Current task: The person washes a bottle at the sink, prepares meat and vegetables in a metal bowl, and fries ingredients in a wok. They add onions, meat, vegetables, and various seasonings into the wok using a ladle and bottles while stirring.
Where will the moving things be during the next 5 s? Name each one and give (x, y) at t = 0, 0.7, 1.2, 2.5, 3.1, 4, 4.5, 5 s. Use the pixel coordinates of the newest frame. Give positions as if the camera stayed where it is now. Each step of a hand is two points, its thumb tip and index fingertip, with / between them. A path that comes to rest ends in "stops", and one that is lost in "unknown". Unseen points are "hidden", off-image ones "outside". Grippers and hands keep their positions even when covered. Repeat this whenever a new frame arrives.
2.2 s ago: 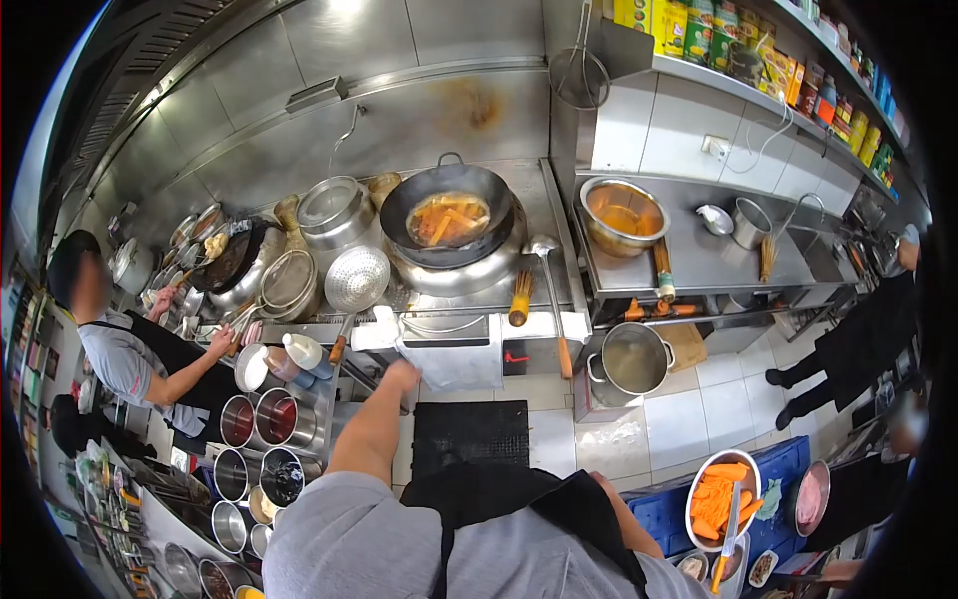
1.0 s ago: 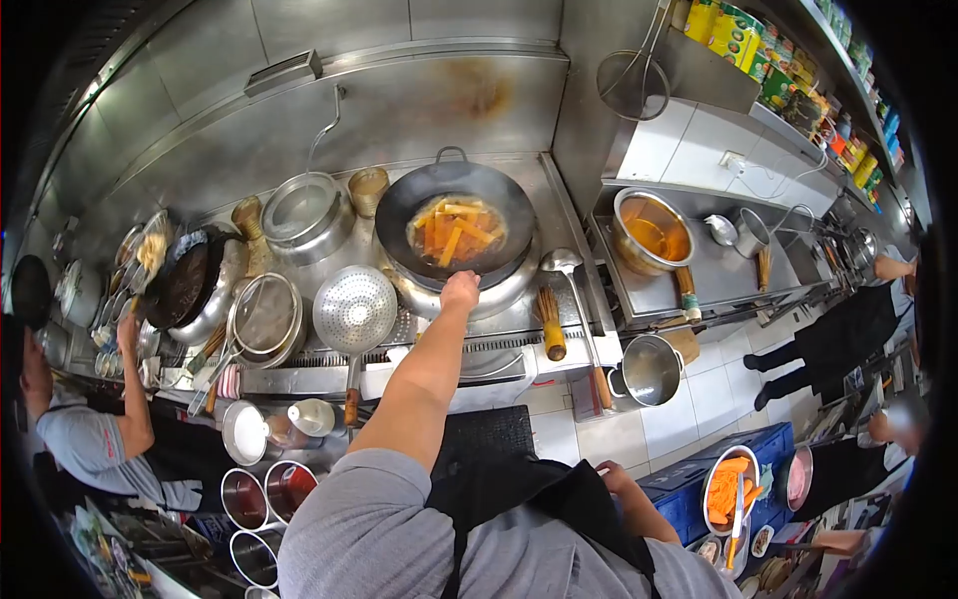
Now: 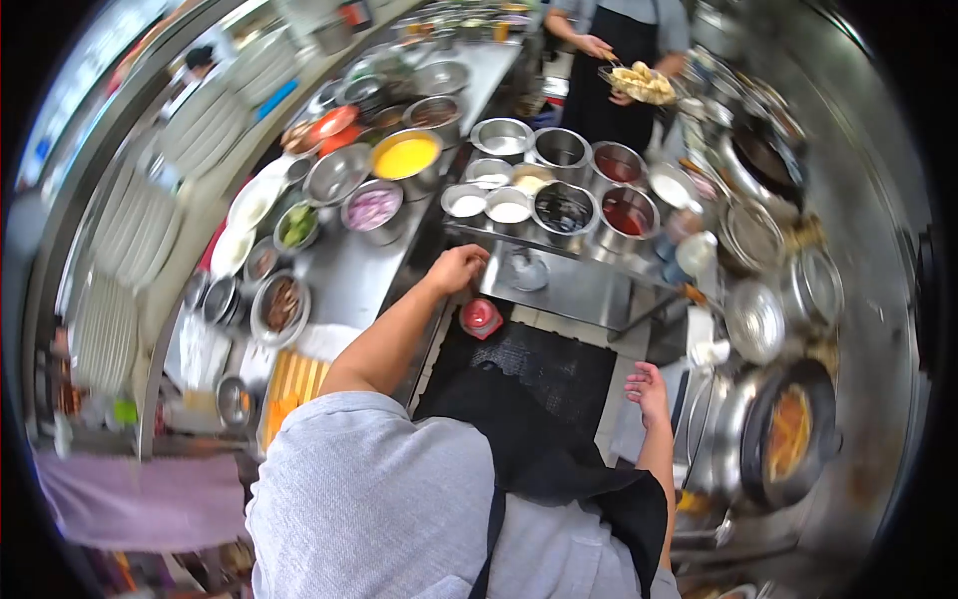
metal ingredient bowl: (280, 305) (280, 305) (274, 297) (328, 281) (321, 240) (337, 183) (388, 219) (484, 276)
bunch of green vegetable strips: hidden hidden hidden hidden (376, 144) (335, 185) (387, 222) (478, 276)
left hand: (478, 264)/(485, 259) (254, 315)/(253, 315) (259, 315)/(260, 313) (323, 308)/(316, 305) (311, 267)/(306, 264) (324, 200)/(321, 201) (360, 231)/(359, 226) (451, 275)/(446, 270)
right hand: (635, 389)/(634, 369) (557, 410)/(550, 402) (437, 262)/(434, 256) (368, 144)/(367, 146) (367, 133)/(368, 129) (335, 161)/(335, 156) (413, 198)/(413, 195) (490, 264)/(488, 249)

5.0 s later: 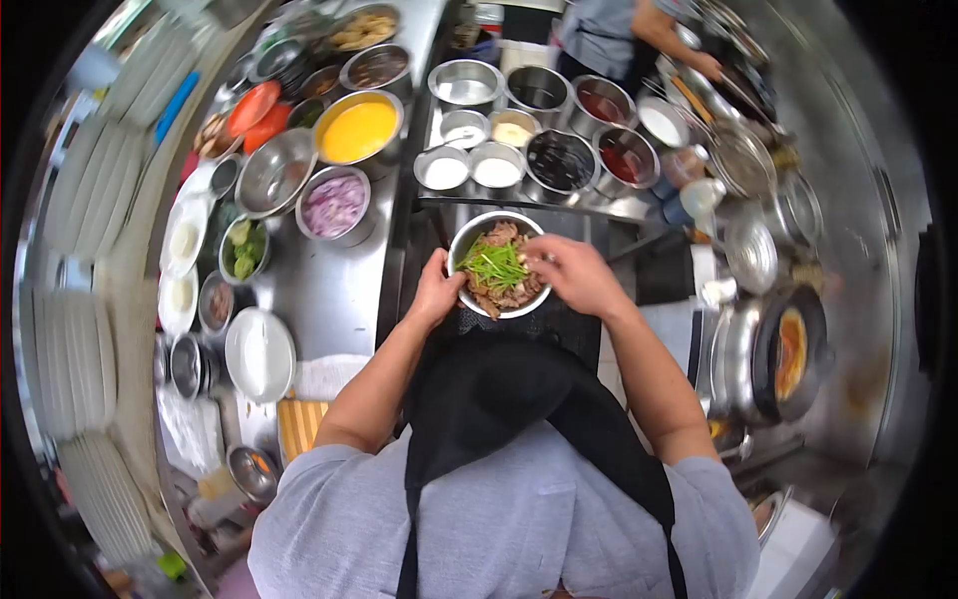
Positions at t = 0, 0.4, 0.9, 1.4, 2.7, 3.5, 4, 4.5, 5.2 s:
metal ingredient bowl: (501, 265) (363, 307) (311, 311) (311, 311) (309, 300) (579, 256) (712, 279) (746, 253) (745, 247)
long metal ladle with wooden handle: hidden hidden hidden hidden hidden (706, 459) (706, 459) (729, 461) (788, 384)
bunch of green vegetable strips: (493, 265) (362, 309) (311, 311) (311, 311) (307, 303) (574, 250) (710, 275) (746, 249) (745, 245)
left hand: (464, 276)/(457, 269) (346, 337)/(340, 336) (277, 358)/(278, 358) (260, 340)/(261, 339) (311, 332)/(313, 324) (547, 253)/(555, 249) (700, 274)/(701, 270) (745, 252)/(741, 246) (729, 297)/(737, 281)
right hand: (536, 272)/(526, 251) (490, 309)/(485, 309) (405, 323)/(399, 322) (462, 319)/(460, 313) (507, 290)/(503, 288) (588, 429)/(584, 425) (596, 474)/(591, 471) (680, 456)/(683, 461) (782, 361)/(790, 381)

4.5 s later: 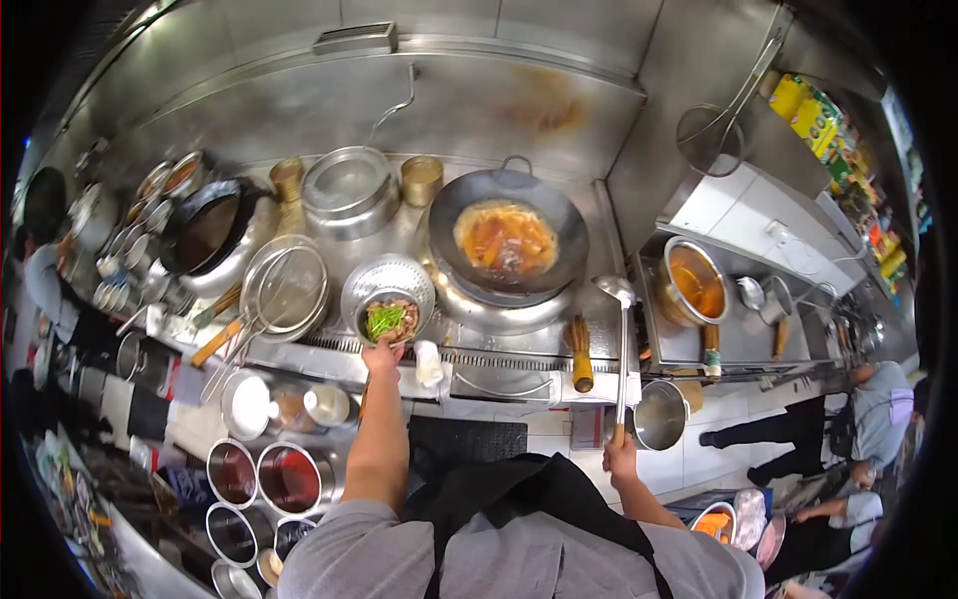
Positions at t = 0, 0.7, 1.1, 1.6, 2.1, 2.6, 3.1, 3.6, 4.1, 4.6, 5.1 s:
long metal ladle with wooden handle: (623, 359) (549, 272) (536, 287) (600, 261) (577, 256) (548, 301) (563, 285) (566, 300) (554, 268) (584, 263) (552, 297)
white folded cloth: (428, 364) (435, 360) (440, 370) (442, 383) stops
left hand: (388, 333)/(381, 331) (439, 366)/(422, 350) (449, 378)/(427, 360) (445, 522)/(428, 512) (417, 569)/(410, 568) (396, 546)/(388, 541) (394, 527)/(388, 520) (397, 545)/(394, 533) (403, 557)/(398, 544) (401, 555)/(395, 542) (395, 527)/(390, 508)
right hand: (607, 445)/(613, 440) (526, 316)/(550, 291) (557, 326)/(554, 309) (624, 316)/(625, 280) (599, 306)/(603, 274) (579, 325)/(578, 322) (606, 361)/(603, 316) (613, 369)/(600, 330) (586, 325)/(578, 286) (593, 309)/(601, 275) (584, 326)/(577, 307)

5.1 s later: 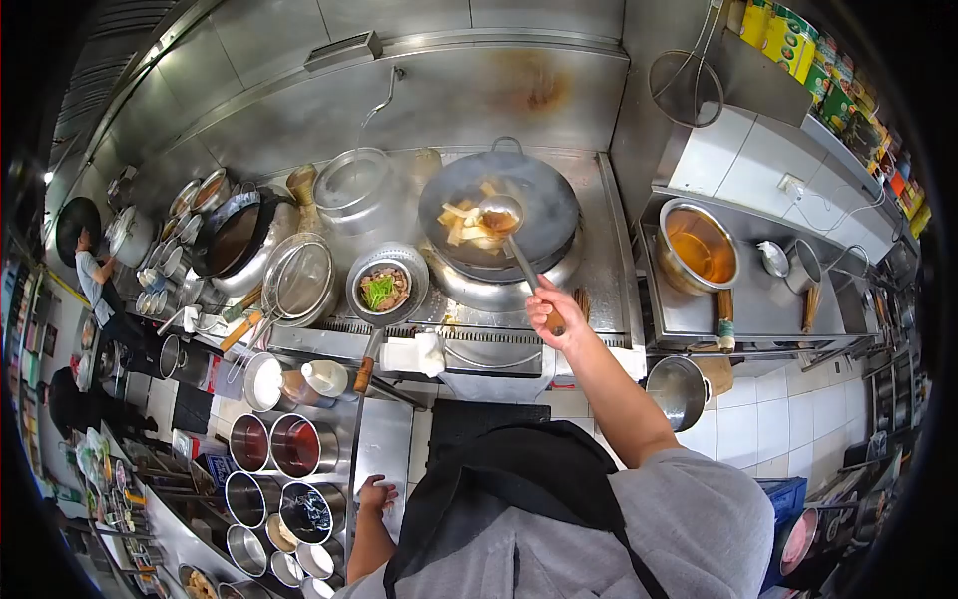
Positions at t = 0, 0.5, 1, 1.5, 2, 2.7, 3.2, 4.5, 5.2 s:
long metal ladle with wooden handle: (524, 265) (517, 259) (527, 268) (569, 222) (509, 266) (525, 265) (532, 262) (518, 264) (522, 264)
left hand: (384, 490)/(383, 473) (399, 521)/(398, 508) (406, 514)/(403, 499) (400, 529)/(396, 515) (393, 524)/(390, 512) (390, 501)/(388, 488) (402, 497)/(401, 483) (397, 502)/(396, 489) (402, 531)/(402, 518)
right hand: (538, 288)/(537, 270) (537, 323)/(538, 280) (545, 325)/(542, 286) (569, 268)/(577, 232) (524, 283)/(522, 272) (550, 334)/(547, 290) (567, 323)/(549, 282) (519, 294)/(530, 277) (536, 285)/(533, 272)

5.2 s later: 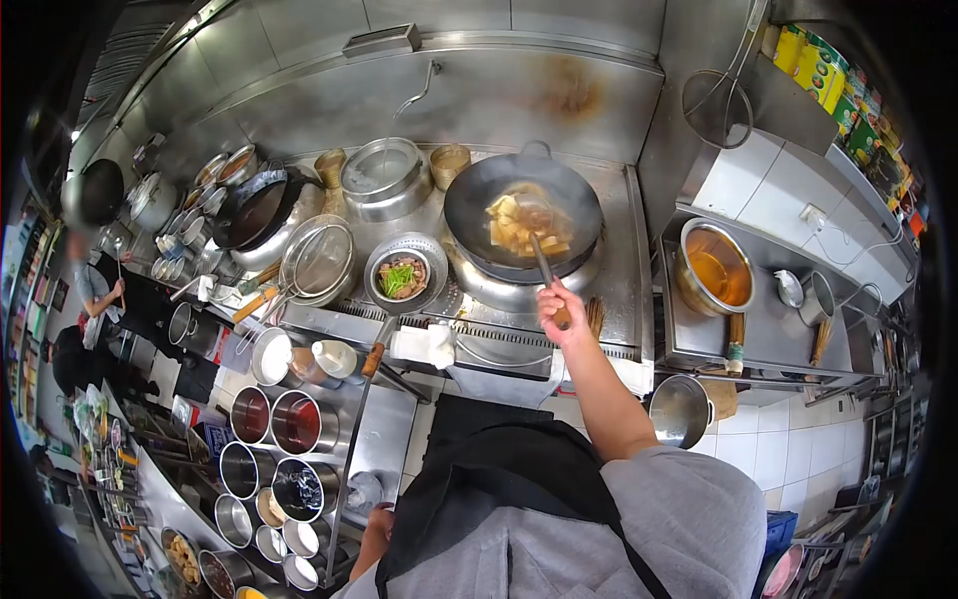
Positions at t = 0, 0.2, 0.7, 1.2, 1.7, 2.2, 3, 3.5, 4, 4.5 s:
metal ingredient bowl: (401, 276) (401, 276) (401, 276) (396, 272) (414, 211) (503, 132) (375, 265) (356, 241) (457, 172) (496, 170)
long metal ladle with wooden handle: (542, 262) (539, 267) (608, 267) (593, 249) (605, 263) (600, 274) (426, 163) (377, 158) (460, 141) (592, 245)
bunch of green vegetable strips: (398, 279) (398, 279) (398, 279) (394, 273) (413, 217) hidden hidden hidden hidden hidden
left hand: (392, 518)/(394, 505) (380, 498)/(380, 485) (408, 436)/(409, 426) (383, 286)/(381, 290) (399, 242)/(392, 230) (487, 156)/(488, 118) (374, 308)/(363, 292) (359, 281)/(353, 267) (452, 183)/(462, 187) (482, 188)/(474, 156)
right hand: (553, 283)/(552, 271) (558, 290)/(557, 275) (629, 342)/(630, 303) (563, 327)/(577, 303) (585, 346)/(596, 324) (637, 360)/(640, 329) (430, 194)/(435, 178) (379, 155)/(381, 159) (477, 153)/(478, 151) (612, 329)/(621, 291)

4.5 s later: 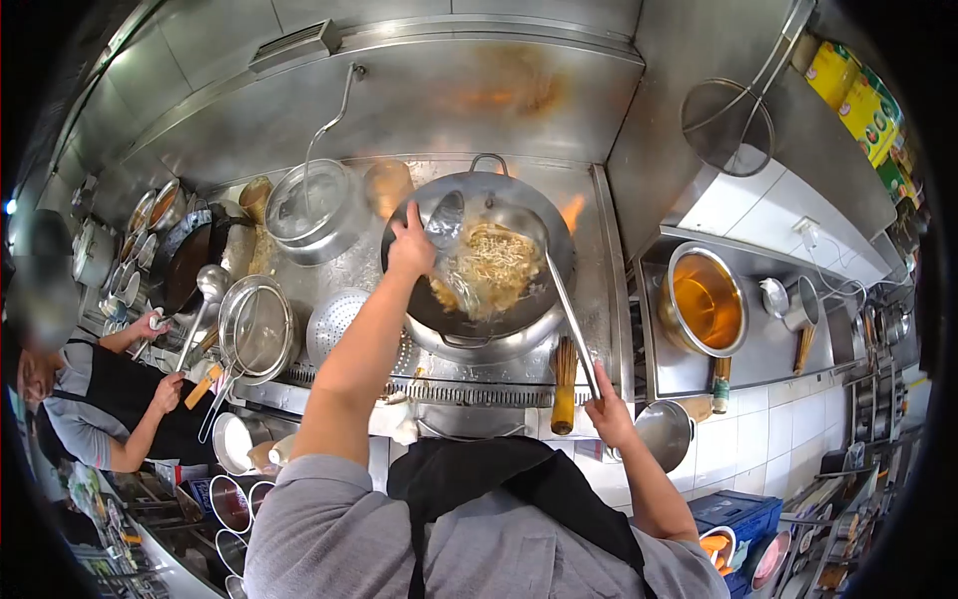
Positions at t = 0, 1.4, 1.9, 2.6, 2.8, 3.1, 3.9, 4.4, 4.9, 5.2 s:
metal ingredient bowl: (439, 223) (346, 367) (372, 355) (353, 453) (351, 492) (337, 570) hidden hidden hidden hidden
long metal ladle with wooden handle: (566, 307) (307, 213) (508, 265) (535, 332) (545, 342) hidden hidden (530, 309) (558, 305) (531, 366)
left hand: (423, 244)/(409, 201) (329, 394)/(329, 375) (359, 384)/(356, 366) (363, 487)/(340, 470) (364, 522)/(342, 507) (360, 593)/(338, 580) outside outside (376, 497)/(371, 486) (396, 428)/(368, 412)
right hand: (591, 409)/(601, 364) (325, 220)/(321, 226) (530, 339)/(536, 284) (547, 360)/(538, 331) (566, 358)/(551, 333) (536, 383)/(540, 336) (447, 410)/(441, 379) (528, 381)/(542, 338) (561, 365)/(572, 322) (535, 398)/(539, 365)

